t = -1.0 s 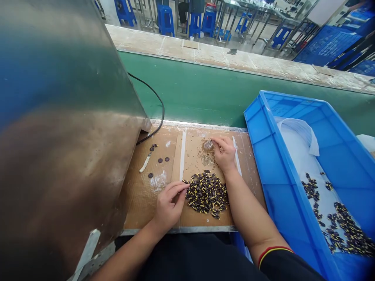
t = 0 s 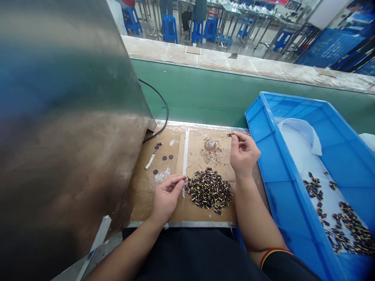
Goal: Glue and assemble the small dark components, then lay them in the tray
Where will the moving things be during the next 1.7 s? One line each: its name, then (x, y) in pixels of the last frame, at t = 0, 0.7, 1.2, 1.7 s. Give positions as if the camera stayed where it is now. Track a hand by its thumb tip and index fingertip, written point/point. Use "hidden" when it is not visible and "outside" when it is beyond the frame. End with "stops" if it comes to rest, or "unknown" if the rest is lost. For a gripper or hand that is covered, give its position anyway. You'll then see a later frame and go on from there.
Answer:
small dark slender component: (230, 135) (213, 165) (212, 164) (207, 165)
small dark rounded component: (186, 179) (202, 163) (204, 163) (201, 165)
left hand: (184, 182)/(185, 178) (201, 169)/(202, 166) (202, 169)/(206, 165) (198, 167)/(200, 164)
right hand: (232, 139)/(230, 136) (220, 167)/(219, 167) (219, 166)/(218, 166) (214, 167)/(213, 167)

